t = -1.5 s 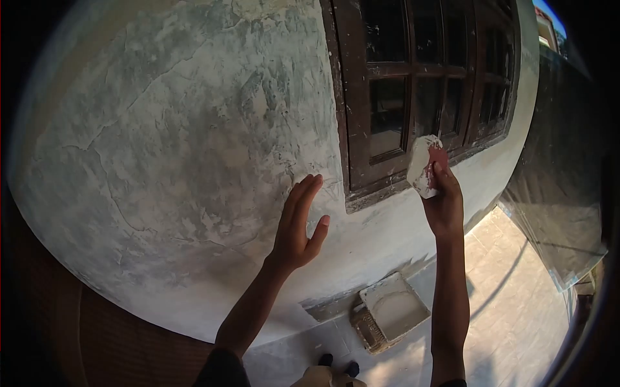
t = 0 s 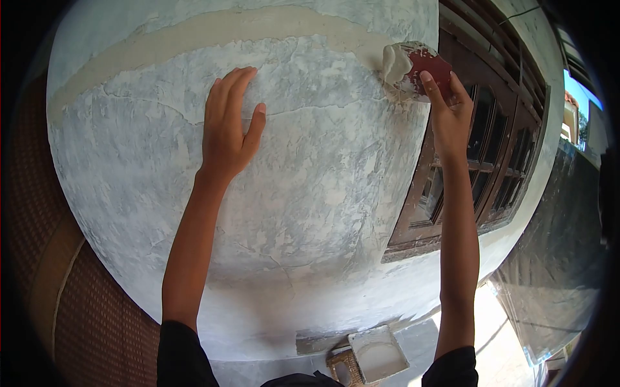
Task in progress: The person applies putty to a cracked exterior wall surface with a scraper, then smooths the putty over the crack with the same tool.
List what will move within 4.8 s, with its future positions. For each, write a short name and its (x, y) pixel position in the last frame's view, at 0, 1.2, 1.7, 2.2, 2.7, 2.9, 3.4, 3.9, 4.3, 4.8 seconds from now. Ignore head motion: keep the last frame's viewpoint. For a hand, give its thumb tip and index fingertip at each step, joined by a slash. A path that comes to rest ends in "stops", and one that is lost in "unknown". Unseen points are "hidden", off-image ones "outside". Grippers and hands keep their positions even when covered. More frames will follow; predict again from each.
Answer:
red putty scraper: (417, 72) (341, 91) (349, 118) (384, 72) (384, 77) (397, 82) (386, 86) (400, 87) (406, 89) (405, 88)
right hand: (424, 73)/(425, 64) (349, 111)/(342, 94) (360, 136)/(350, 119) (389, 64)/(390, 63) (393, 69)/(396, 69) (399, 72)/(402, 73) (395, 76)/(397, 75) (406, 79)/(406, 77) (414, 80)/(414, 77) (415, 81)/(414, 79)

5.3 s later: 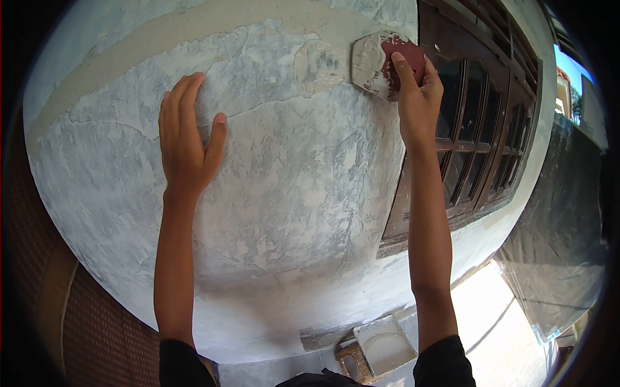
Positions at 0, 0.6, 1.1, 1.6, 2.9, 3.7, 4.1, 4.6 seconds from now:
red putty scraper: (387, 65) (388, 64) (380, 62) (350, 57) (363, 60) (385, 64) stops
right hand: (398, 55)/(397, 53) (399, 54)/(399, 52) (394, 51)/(393, 50) (358, 42)/(358, 40) (367, 49)/(370, 46) (392, 53)/(391, 51) (396, 57)/(396, 54) (399, 55)/(397, 52)

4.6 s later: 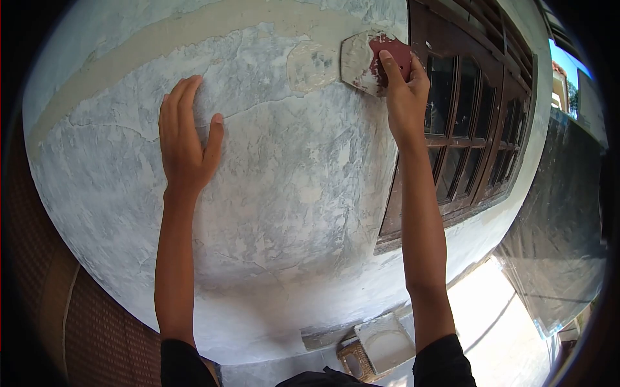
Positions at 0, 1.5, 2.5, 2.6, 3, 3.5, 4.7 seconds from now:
red putty scraper: (375, 63) (444, 156) (412, 339) (407, 341) (382, 343) (374, 341) (374, 341)
left hand: (214, 113)/(201, 77) (298, 174)/(292, 136) (379, 318)/(384, 308) (376, 321)/(381, 313) (366, 337)/(370, 329) (360, 342)/(363, 334) unknown
right hand: (388, 53)/(387, 50) (457, 155)/(453, 146) (416, 337)/(416, 336) (411, 338)/(411, 338) (384, 341)/(386, 341) (374, 341)/(377, 341) (373, 339)/(374, 339)

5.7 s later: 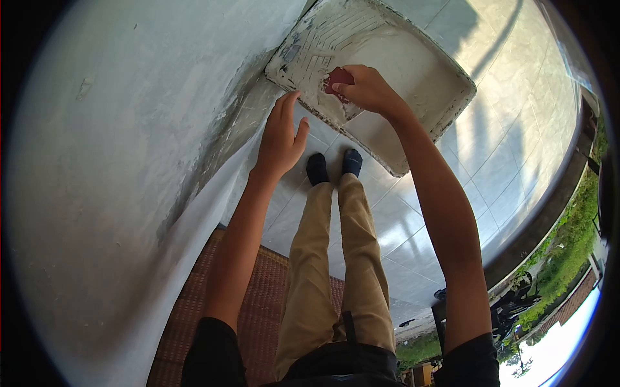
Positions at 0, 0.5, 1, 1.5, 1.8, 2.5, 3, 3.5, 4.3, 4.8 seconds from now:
red putty scraper: (340, 93) (348, 98) (378, 79) hidden hidden hidden hidden hidden hidden hidden
left hand: (304, 119)/(300, 92) (302, 119)/(298, 92) (283, 130)/(273, 87) unknown
right hand: (335, 87)/(338, 82) (343, 91)/(342, 89) (382, 60)/(356, 56) unknown

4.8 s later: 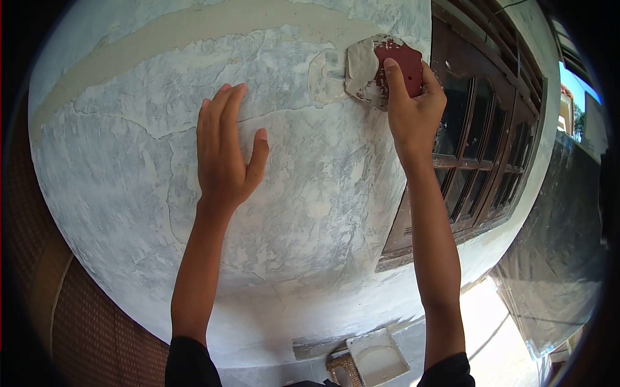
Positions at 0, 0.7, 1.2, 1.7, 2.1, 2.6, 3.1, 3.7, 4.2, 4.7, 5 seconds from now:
red putty scraper: (383, 73) (391, 77) (398, 82) (403, 84) (411, 82) (418, 85) (420, 90) (427, 92) (432, 94) stops
right hand: (385, 61)/(387, 59) (396, 67)/(395, 64) (405, 73)/(403, 71) (410, 73)/(407, 71) (418, 72)/(415, 70) (423, 76)/(422, 73) (429, 80)/(427, 76) (434, 84)/(433, 79) (442, 88)/(439, 83) (446, 88)/(442, 83) (441, 91)/(441, 86)

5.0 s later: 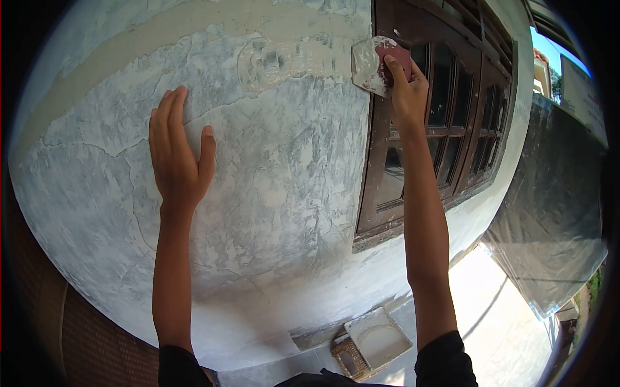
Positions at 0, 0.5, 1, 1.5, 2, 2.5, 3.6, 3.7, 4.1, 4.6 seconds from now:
red putty scraper: (380, 66) (384, 66) (345, 54) (341, 55) (340, 57) (359, 54) (361, 43) (343, 42) (353, 40) (344, 49)
right hand: (388, 58)/(389, 54) (394, 59)/(393, 53) (352, 43)/(352, 39) (352, 45)/(352, 42) (351, 46)/(353, 42) (371, 43)/(369, 40) (373, 35)/(372, 31) (355, 31)/(357, 26) (363, 28)/(363, 23) (356, 37)/(355, 34)

